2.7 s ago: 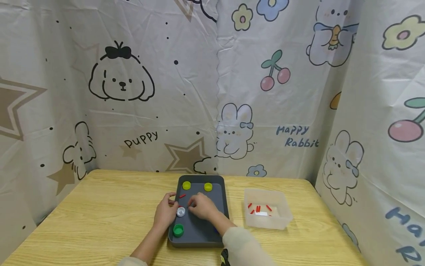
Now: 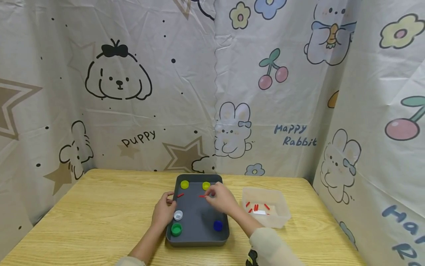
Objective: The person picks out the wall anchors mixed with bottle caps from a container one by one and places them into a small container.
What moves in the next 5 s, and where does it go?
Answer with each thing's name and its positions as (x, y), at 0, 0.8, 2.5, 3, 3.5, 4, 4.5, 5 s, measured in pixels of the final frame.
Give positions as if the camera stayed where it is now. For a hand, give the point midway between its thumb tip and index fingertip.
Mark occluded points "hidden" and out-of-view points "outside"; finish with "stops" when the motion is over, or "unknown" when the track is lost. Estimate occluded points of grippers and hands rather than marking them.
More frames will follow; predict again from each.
red wall anchor: (203, 197) (220, 191) (262, 199) (262, 212) stops
right hand: (206, 196) (223, 190) (263, 199) (264, 198) (259, 193) (239, 186) (223, 186) (208, 189)

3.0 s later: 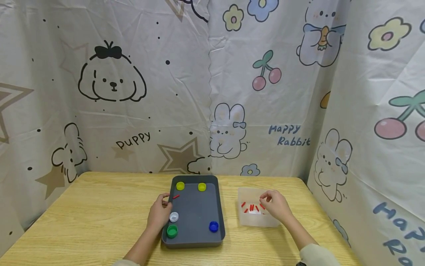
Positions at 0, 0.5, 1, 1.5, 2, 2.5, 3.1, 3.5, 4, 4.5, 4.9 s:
right hand: (259, 198) (254, 193) (234, 186) (219, 186) (203, 190) (190, 192) (182, 196) (179, 197) stops

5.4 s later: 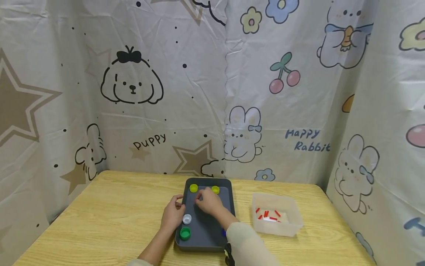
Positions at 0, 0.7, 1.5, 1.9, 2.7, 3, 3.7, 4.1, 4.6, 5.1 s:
red wall anchor: (198, 199) (208, 199) (215, 199) (219, 200) (234, 196) (238, 195) (255, 192) (264, 194) (273, 203) (273, 205)
right hand: (196, 200) (206, 198) (213, 199) (218, 201) (232, 196) (236, 195) (253, 192) (262, 194) (271, 202) (270, 204)

